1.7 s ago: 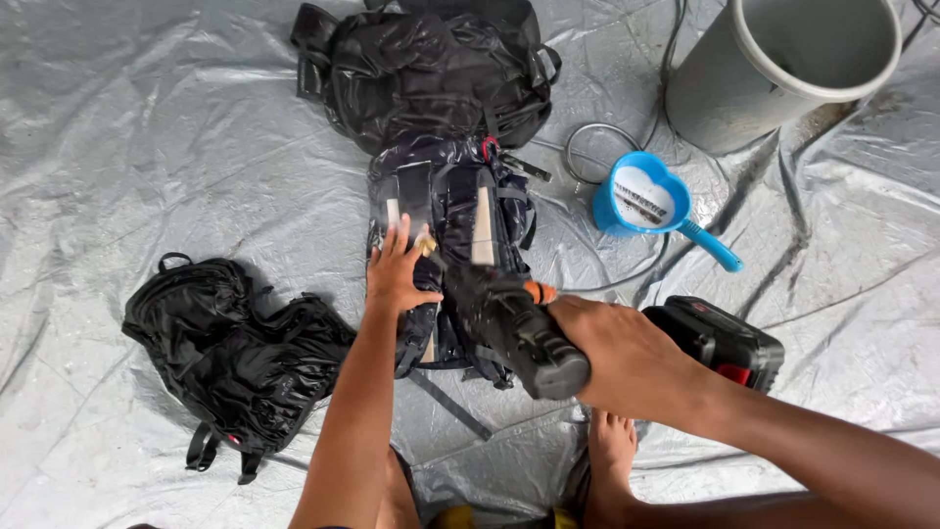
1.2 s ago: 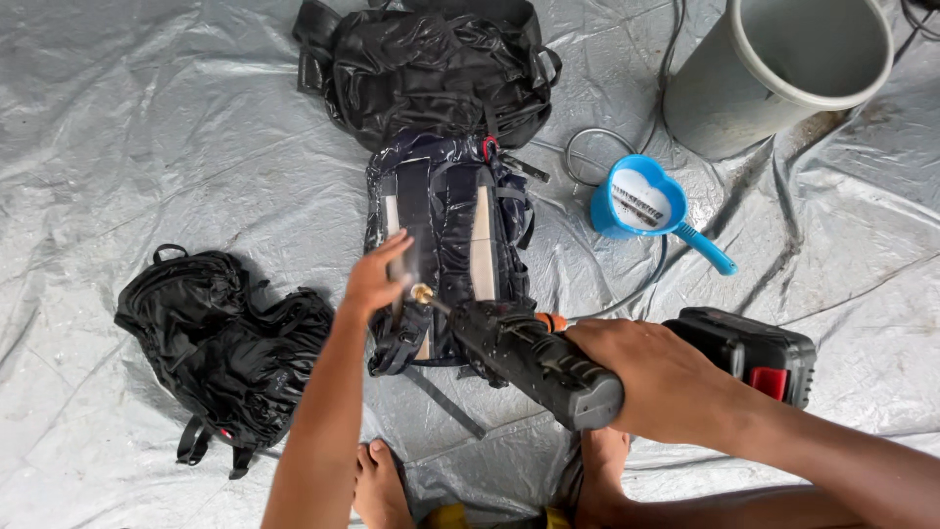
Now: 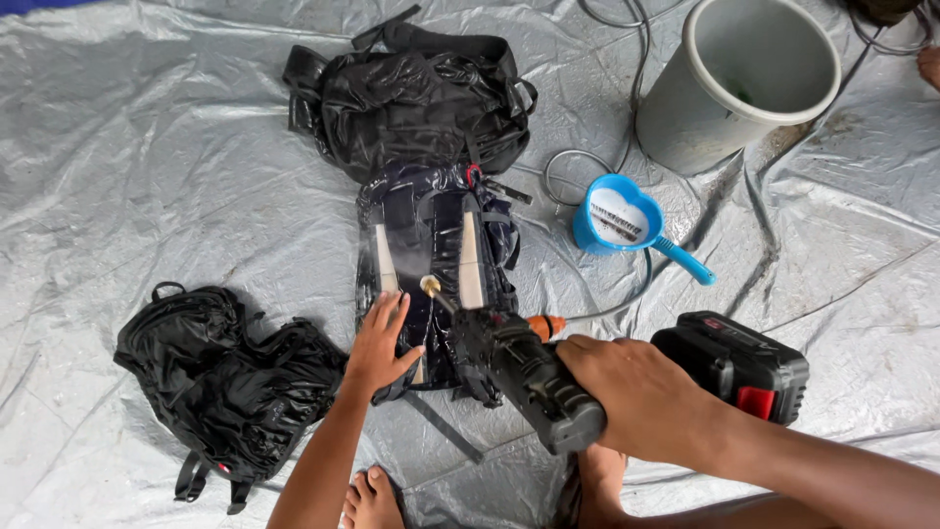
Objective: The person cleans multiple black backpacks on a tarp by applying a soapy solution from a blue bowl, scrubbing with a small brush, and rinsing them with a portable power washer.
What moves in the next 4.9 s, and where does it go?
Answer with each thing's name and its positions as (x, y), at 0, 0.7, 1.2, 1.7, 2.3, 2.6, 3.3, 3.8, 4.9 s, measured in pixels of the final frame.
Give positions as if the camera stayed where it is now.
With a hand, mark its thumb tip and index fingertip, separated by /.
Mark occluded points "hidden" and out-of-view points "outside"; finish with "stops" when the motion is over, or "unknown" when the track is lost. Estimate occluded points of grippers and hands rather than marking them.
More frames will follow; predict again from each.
cordless power washer: (532, 379) (568, 419) (536, 331) (486, 286) (472, 258) (467, 272) (473, 294) (479, 313) (487, 374)
navy backpack with beige padding: (435, 273) (435, 273) (435, 273) (433, 272) (433, 271) (431, 269) (431, 249) (432, 235) (440, 207)
left hand: (423, 345)/(407, 295) (419, 339)/(420, 302) (458, 308)/(433, 280) (467, 309)/(443, 245) (455, 314)/(445, 244) (493, 352)/(462, 287) (446, 313)/(446, 267) (443, 323)/(455, 276) (394, 282)/(405, 240)
right hand: (578, 405)/(571, 386) (611, 452)/(604, 431) (574, 350)/(563, 336) (525, 329)/(516, 285) (513, 305)/(505, 266) (501, 320)/(492, 286) (506, 333)/(500, 305) (523, 349)/(509, 324) (533, 404)/(525, 384)

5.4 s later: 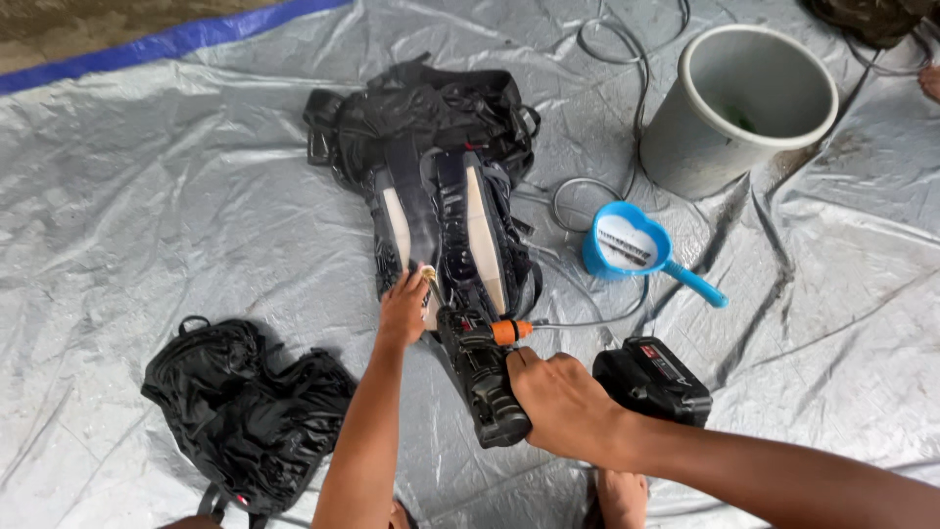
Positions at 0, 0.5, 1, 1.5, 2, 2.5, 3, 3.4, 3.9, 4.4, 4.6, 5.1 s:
cordless power washer: (483, 376) (500, 361) (514, 365) (534, 393) (532, 390) (562, 386) (568, 361) (578, 401) (551, 380) (510, 345) (529, 360) (578, 395)
left hand: (412, 316)/(429, 277) (419, 316)/(432, 268) (421, 310)/(437, 269) (440, 313)/(443, 278) (420, 314)/(411, 276) (491, 326)/(486, 285) (487, 325)/(487, 282) (486, 325)/(487, 282) (470, 340)/(436, 287) (449, 353)/(442, 296) stops
right hand: (537, 412)/(522, 384) (559, 403)/(541, 371) (569, 411)/(555, 375) (594, 444)/(578, 413) (587, 430)/(573, 404) (616, 423)/(602, 398) (617, 398)/(608, 374) (633, 435)/(622, 410) (618, 429)/(598, 400) (548, 387)/(551, 359) (573, 405)/(575, 379) (641, 432)/(625, 411)

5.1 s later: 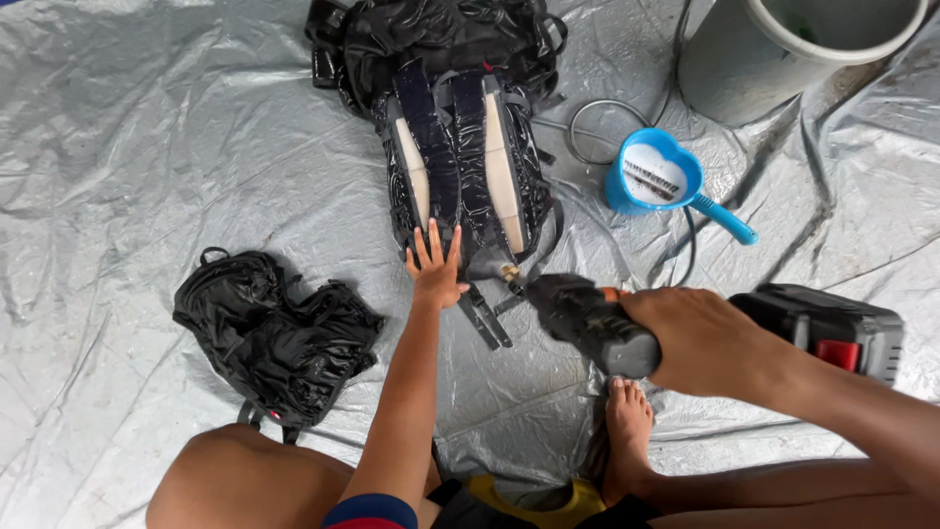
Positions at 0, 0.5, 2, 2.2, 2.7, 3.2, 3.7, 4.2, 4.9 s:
cordless power washer: (595, 323) (559, 278) (582, 274) (603, 271) (622, 270) (635, 268) stops
navy backpack with beige padding: (463, 165) (460, 166) (453, 175) (453, 175) (453, 175) (453, 175) (457, 169) (448, 189) (283, 270)
left hand: (467, 284)/(458, 225) (467, 286)/(457, 227) (539, 292)/(543, 233) (576, 294)/(572, 230) (619, 295)/(626, 234) (525, 213)/(507, 193) (468, 227)/(412, 176) (448, 241)/(407, 193) (302, 323)/(235, 309)
right hand: (656, 360)/(641, 339) (609, 321)/(606, 298) (608, 283)/(604, 273) (631, 283)/(623, 274) (630, 300)/(640, 282) (562, 255)/(573, 222) (492, 217)/(523, 168) (472, 231)/(491, 194) (321, 319)/(310, 256)

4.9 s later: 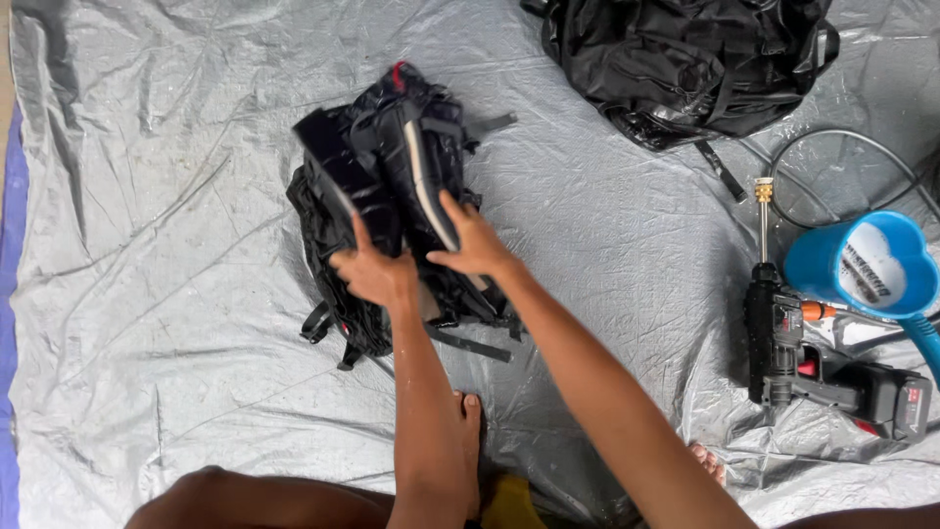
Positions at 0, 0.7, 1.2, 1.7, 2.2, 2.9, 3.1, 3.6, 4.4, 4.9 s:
navy backpack with beige padding: (404, 191) (393, 209) stops
black backpack: (687, 62) (687, 62) (687, 62) (700, 42) (671, 119) (624, 245) (621, 246) (634, 246) (637, 282) (655, 209)
left hand: (406, 254)/(353, 215) (595, 196)/(597, 164) (645, 143)/(674, 91) (648, 140)/(654, 122) (630, 202)/(630, 184) (638, 295)/(644, 280) (585, 278)/(560, 220) (613, 302)/(583, 270) (618, 317)/(628, 254) (725, 349)/(767, 313)
right hand: (429, 260)/(443, 191) (598, 230)/(617, 190) (670, 152)/(698, 95) (666, 143)/(687, 125) (653, 215)/(663, 197) (677, 289)/(686, 262) (623, 283)/(676, 251) (637, 276)/(659, 231) (625, 313)/(653, 257) (734, 346)/(764, 310)

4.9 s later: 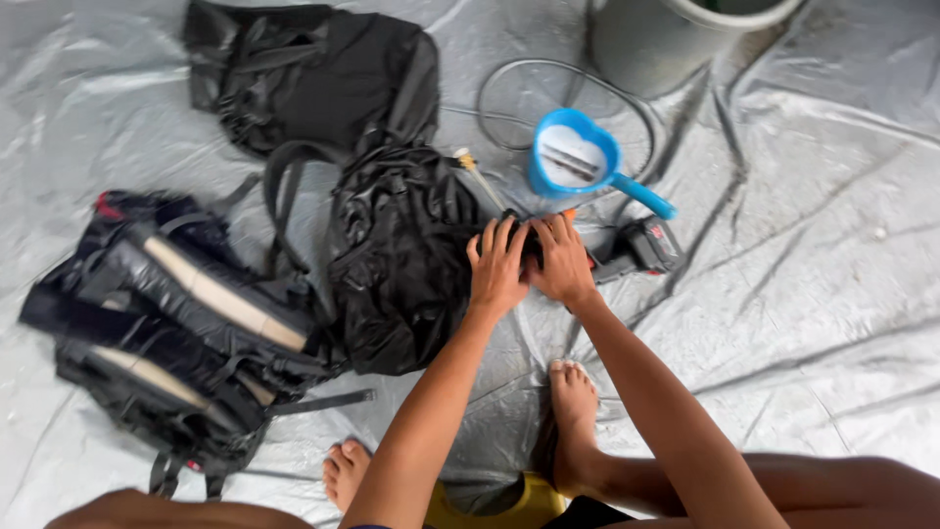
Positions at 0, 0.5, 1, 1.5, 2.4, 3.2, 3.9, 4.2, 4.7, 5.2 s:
cordless power washer: (585, 264) (553, 272) (508, 250) (464, 263) (429, 326) (423, 318) (429, 323) (453, 385) (451, 302) (472, 313)
left hand: (521, 270)/(527, 225) (524, 278)/(544, 232) (481, 308)/(443, 255) (439, 248)/(429, 193) (394, 280)/(381, 223) (378, 269)/(343, 232) (359, 260)/(330, 215) (359, 258)/(340, 215) (421, 293)/(407, 232) (417, 263)/(403, 207)
right hand: (530, 263)/(530, 223) (587, 318)/(568, 263) (543, 285)/(530, 247) (506, 294)/(488, 256) (480, 347)/(462, 323) (465, 358)/(444, 316) (490, 351)/(459, 319) (497, 408)/(466, 362) (501, 329)/(479, 302) (525, 347)/(503, 307)

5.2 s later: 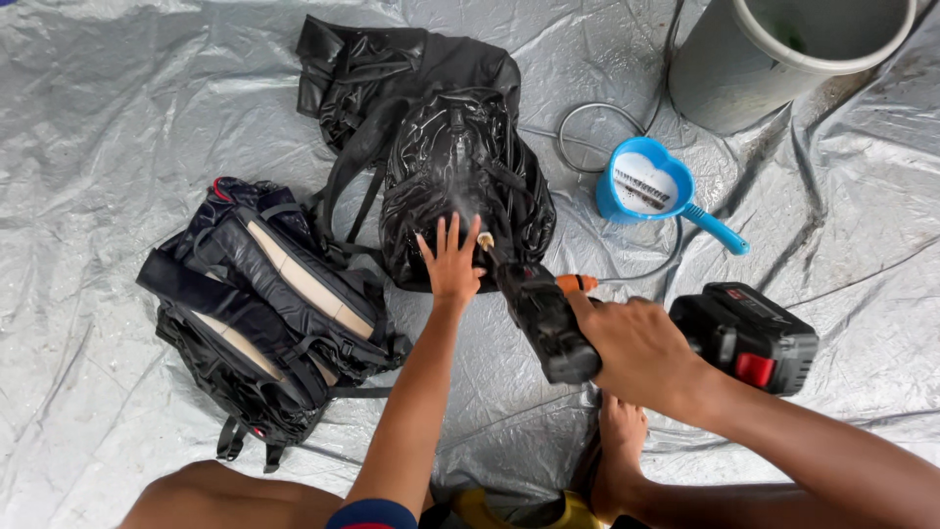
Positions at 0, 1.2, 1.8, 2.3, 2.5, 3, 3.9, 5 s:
cordless power washer: (548, 320) (502, 326) (564, 258) (596, 274) (565, 278) (556, 288) (620, 289) (627, 293)
left hand: (483, 270)/(478, 216) (499, 269)/(481, 226) (486, 274)/(482, 229) (486, 272)/(481, 228) (487, 272)/(483, 227) (515, 282)/(550, 244) (579, 268)/(616, 247) (616, 237)/(636, 192)
right hand: (601, 358)/(582, 317) (551, 367)/(527, 320) (606, 307)/(596, 259) (643, 331)/(628, 276) (607, 315)/(589, 274) (580, 291)/(569, 278) (634, 292)/(632, 279) (618, 210)/(627, 191)

